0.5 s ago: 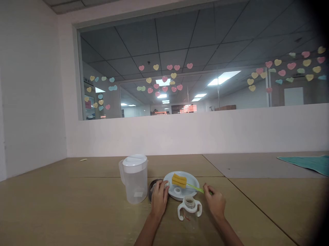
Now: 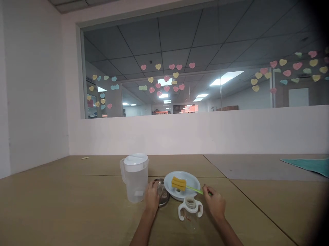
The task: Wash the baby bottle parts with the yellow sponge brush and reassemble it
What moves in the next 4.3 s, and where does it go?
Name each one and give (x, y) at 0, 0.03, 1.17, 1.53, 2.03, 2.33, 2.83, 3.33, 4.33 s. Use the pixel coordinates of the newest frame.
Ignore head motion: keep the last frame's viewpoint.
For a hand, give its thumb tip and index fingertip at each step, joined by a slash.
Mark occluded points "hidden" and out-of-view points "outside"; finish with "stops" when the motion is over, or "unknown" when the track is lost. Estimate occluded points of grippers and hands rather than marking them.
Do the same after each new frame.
yellow sponge brush with green handle: (187, 187) (187, 187) (187, 187) (198, 178) (196, 178) (190, 184) (188, 190) (186, 189) (187, 187)
white bottle collar ring: (178, 191) (178, 191) (178, 191) (178, 191) (179, 189) (174, 184) (171, 187) stops
left hand: (154, 191)/(159, 181) (153, 191)/(159, 182) (154, 193)/(157, 187) (166, 179)/(169, 176) (183, 191)/(180, 185) (174, 189)/(174, 179) (172, 192)/(170, 181) stops
right hand: (205, 185)/(204, 193) (204, 185)/(204, 193) (205, 185)/(204, 192) (216, 184)/(212, 190) (215, 184)/(211, 189) (209, 185)/(206, 191) (205, 186)/(206, 196) stops

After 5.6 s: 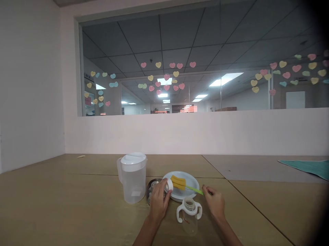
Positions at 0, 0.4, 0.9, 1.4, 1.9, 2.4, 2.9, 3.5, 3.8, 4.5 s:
white bottle collar ring: (169, 185) (158, 183) (154, 187) (156, 191) (157, 192) (154, 187) (155, 192) (154, 193) (154, 191) (154, 194)
left hand: (168, 191)/(167, 180) (160, 185)/(158, 177) (154, 187)/(155, 183) (158, 191)/(157, 188) (159, 192)/(158, 189) (155, 189)/(156, 181) (156, 192)/(155, 191) (155, 193)/(152, 190) (155, 192)/(153, 194) (156, 190)/(154, 188)

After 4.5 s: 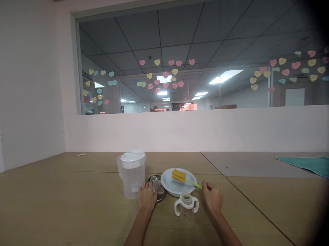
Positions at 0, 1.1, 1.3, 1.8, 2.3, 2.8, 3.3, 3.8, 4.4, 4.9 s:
clear baby bottle with white handles: (186, 208) (186, 208) (180, 202) (177, 196) (169, 190) stops
left hand: (155, 186)/(153, 184) (189, 218)/(179, 187) (183, 210)/(174, 185) (181, 204)/(170, 183) (175, 194)/(165, 180) stops
right hand: (204, 182)/(202, 189) (204, 182)/(202, 188) (204, 182)/(202, 188) (204, 181)/(202, 188) (205, 181)/(204, 190) (205, 181)/(209, 191) stops

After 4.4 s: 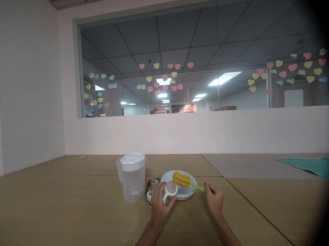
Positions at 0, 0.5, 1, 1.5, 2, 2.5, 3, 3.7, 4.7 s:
yellow sponge brush with green handle: (190, 184) (190, 184) (191, 184) (191, 184) (190, 184) (190, 184) (190, 184) (187, 191) (182, 192)
clear baby bottle with white handles: (168, 193) (167, 192) (167, 192) (167, 192) (167, 192) (166, 192) (167, 192) (160, 188) (166, 190)
left hand: (174, 196)/(166, 184) (173, 196)/(166, 184) (173, 196)/(165, 184) (173, 196)/(166, 184) (174, 195)/(166, 184) (173, 195)/(166, 184) (173, 196)/(165, 184) (163, 191)/(170, 186) (172, 194)/(179, 191)

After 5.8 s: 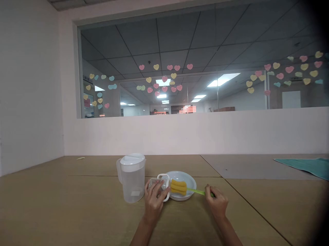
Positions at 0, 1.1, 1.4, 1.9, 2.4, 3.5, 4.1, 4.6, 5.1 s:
yellow sponge brush with green handle: (188, 189) (188, 189) (188, 189) (188, 189) (188, 189) (188, 189) (187, 190) (181, 194) (181, 194)
clear baby bottle with white handles: (159, 187) (159, 187) (159, 187) (158, 187) (158, 187) (159, 187) (161, 187) (168, 192) (168, 192)
left hand: (161, 191)/(170, 187) (161, 191)/(170, 187) (161, 192)/(170, 187) (162, 192)/(170, 187) (162, 191)/(170, 187) (161, 192)/(170, 188) (162, 192)/(172, 188) (175, 197)/(182, 196) (174, 197)/(182, 196)
right hand: (209, 186)/(209, 194) (208, 185)/(208, 194) (208, 185)/(208, 194) (209, 185)/(209, 194) (209, 185)/(209, 193) (209, 186)/(209, 193) (207, 187)/(209, 197) (200, 189)/(202, 198) (201, 188)/(202, 198)

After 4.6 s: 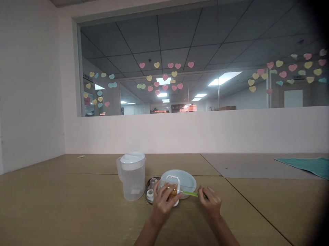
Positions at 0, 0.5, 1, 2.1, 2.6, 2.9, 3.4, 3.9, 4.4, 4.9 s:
yellow sponge brush with green handle: (181, 193) (181, 193) (181, 193) (186, 190) (185, 189) (186, 189) (186, 189) (203, 171) (197, 186) (197, 188)
clear baby bottle with white handles: (168, 190) (168, 190) (168, 191) (164, 187) (163, 187) (163, 187) (162, 187) (161, 181) (173, 199) (181, 202)
left hand: (175, 196)/(182, 195) (174, 195)/(182, 194) (174, 196)/(181, 194) (170, 191)/(178, 190) (168, 191)/(176, 189) (167, 190)/(177, 188) (167, 189)/(176, 188) (165, 184)/(174, 181) (177, 207)/(173, 192) (184, 211)/(182, 198)
right hand: (200, 187)/(202, 197) (201, 187)/(202, 197) (200, 186)/(202, 196) (207, 184)/(208, 193) (207, 184)/(207, 194) (207, 184)/(208, 194) (207, 184)/(208, 193) (219, 182)/(216, 186) (204, 191)/(202, 195) (202, 192)/(200, 196)

